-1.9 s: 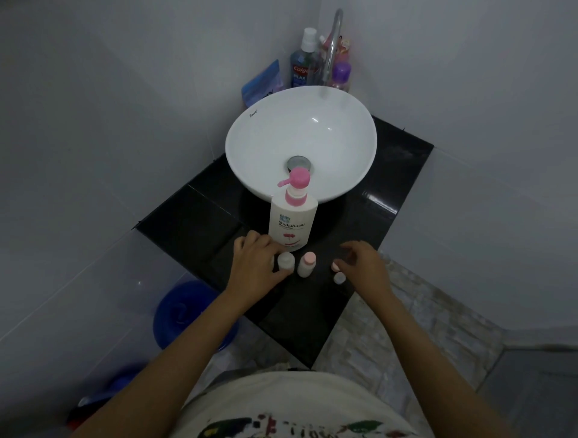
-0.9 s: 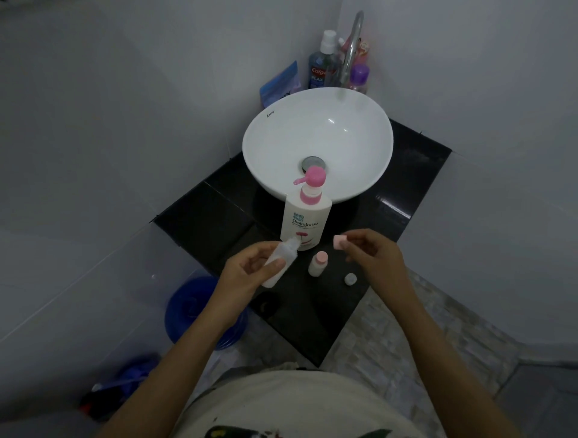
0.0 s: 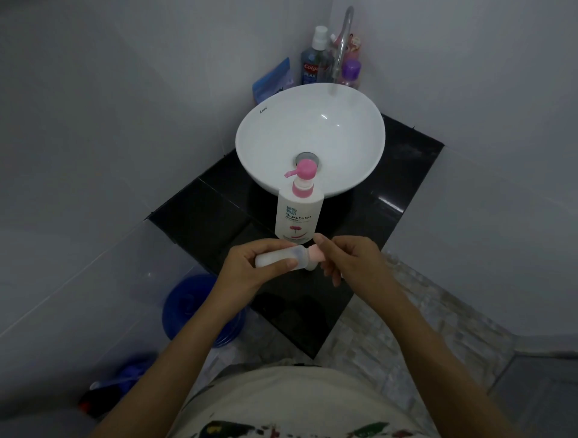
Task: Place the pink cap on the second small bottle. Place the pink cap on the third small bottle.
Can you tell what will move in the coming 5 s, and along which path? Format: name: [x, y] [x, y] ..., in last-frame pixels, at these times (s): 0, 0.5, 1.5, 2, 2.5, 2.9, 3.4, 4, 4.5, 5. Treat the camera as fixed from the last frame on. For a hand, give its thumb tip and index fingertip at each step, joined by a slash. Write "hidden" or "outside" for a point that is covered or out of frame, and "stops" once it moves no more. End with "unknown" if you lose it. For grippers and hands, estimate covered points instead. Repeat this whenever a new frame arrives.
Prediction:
small translucent travel bottle: [282, 258] [280, 259] [279, 259] [277, 261] [275, 262] [285, 272] [291, 256] stops
small translucent travel bottle: hidden hidden hidden hidden hidden [271, 250] [271, 250] [271, 251] [266, 250] [257, 251]
small pink cap: [316, 254] [311, 255] [310, 255] [309, 258] [307, 259] [308, 266] [293, 248] stops
left hand: [292, 262]/[296, 245] [290, 262]/[293, 244] [289, 264]/[294, 246] [288, 265]/[293, 246] [287, 267]/[291, 246] [292, 279]/[295, 259] [263, 273]/[262, 262] [277, 267]/[270, 241] [269, 260]/[265, 240] [259, 255]/[253, 236]
right hand: [319, 234]/[319, 262] [312, 240]/[316, 257] [313, 236]/[312, 268] [312, 241]/[312, 266] [310, 258]/[305, 253] [308, 267]/[304, 261] [292, 249]/[292, 239] [298, 255]/[291, 237] [335, 268]/[346, 253] [341, 263]/[343, 261]

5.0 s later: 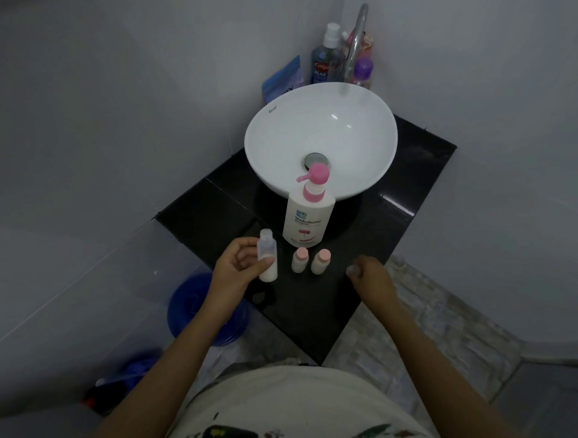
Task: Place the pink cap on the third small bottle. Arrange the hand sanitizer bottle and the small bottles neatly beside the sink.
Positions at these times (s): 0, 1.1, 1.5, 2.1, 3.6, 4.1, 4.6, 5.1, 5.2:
small translucent travel bottle: [267, 257] [291, 268] [290, 267] [289, 269] [288, 269] [277, 256] stops
small white cap: [351, 271] [323, 258] [323, 255] [321, 259] [309, 257] [278, 247] stops
left hand: [268, 260]/[263, 241] [297, 271]/[303, 252] [297, 269]/[305, 251] [297, 270]/[305, 252] [300, 280]/[298, 252] [281, 265]/[278, 247] [255, 257]/[267, 229] [295, 228]/[295, 207] [293, 230]/[294, 210]
right hand: [350, 268]/[352, 266] [320, 251]/[319, 250] [321, 255]/[321, 245] [322, 244]/[318, 249] [306, 260]/[306, 250] [334, 248]/[337, 240] [335, 236]/[342, 221] [319, 228]/[322, 214] [318, 227]/[319, 214]

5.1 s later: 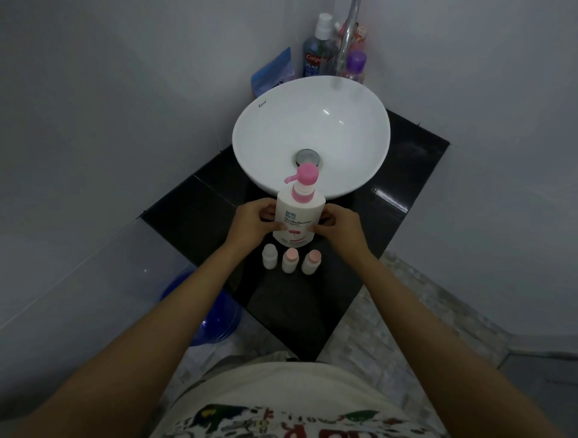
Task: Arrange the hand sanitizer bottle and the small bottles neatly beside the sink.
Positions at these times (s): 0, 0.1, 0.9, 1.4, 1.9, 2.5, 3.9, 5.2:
white pump bottle with pink pump: [299, 214] [296, 214] [172, 172] [163, 165] [159, 162] stops
small translucent travel bottle: [290, 262] [290, 262] [290, 262] [290, 262] [290, 262] [290, 262] [209, 206] [190, 197]
small translucent travel bottle: [270, 258] [270, 258] [270, 258] [270, 258] [270, 258] [270, 258] [188, 218] [179, 206]
small pink cap: [292, 255] [292, 255] [292, 255] [292, 255] [292, 255] [292, 255] [208, 194] [186, 186]
small white cap: [270, 249] [270, 249] [270, 249] [270, 249] [270, 249] [270, 249] [182, 208] [173, 197]
left hand: [285, 229]/[285, 207] [283, 230]/[283, 209] [176, 193]/[159, 184] [168, 183]/[152, 178] [163, 181]/[146, 173] [200, 220]/[197, 213] [192, 223]/[183, 214] [185, 217]/[179, 212]
right hand: [310, 228]/[312, 214] [308, 228]/[309, 214] [194, 180]/[186, 167] [182, 171]/[175, 158] [178, 166]/[172, 156] [252, 200]/[254, 198] [208, 207]/[212, 198] [195, 200]/[193, 191]

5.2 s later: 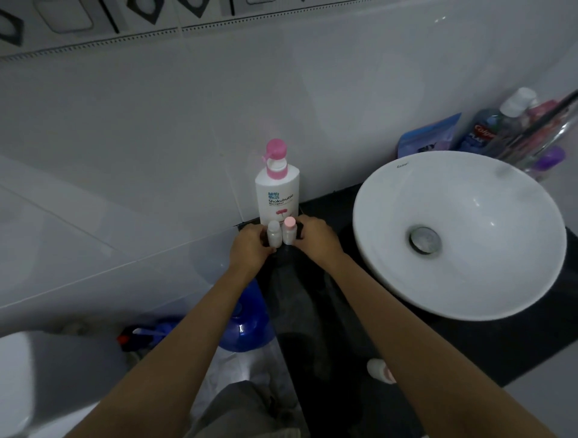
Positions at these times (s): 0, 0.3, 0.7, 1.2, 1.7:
small travel bottle with pink cap: [380, 370] [380, 370] [380, 370] [378, 356] [311, 235]
left hand: [275, 249]/[272, 240] [268, 278]/[259, 264] [305, 333]/[297, 314] [296, 342]/[301, 314] [296, 342]/[301, 312]
right hand: [292, 238]/[293, 228] [309, 261]/[316, 241] [375, 350]/[396, 330] [369, 362]/[379, 354] [307, 238]/[315, 237]

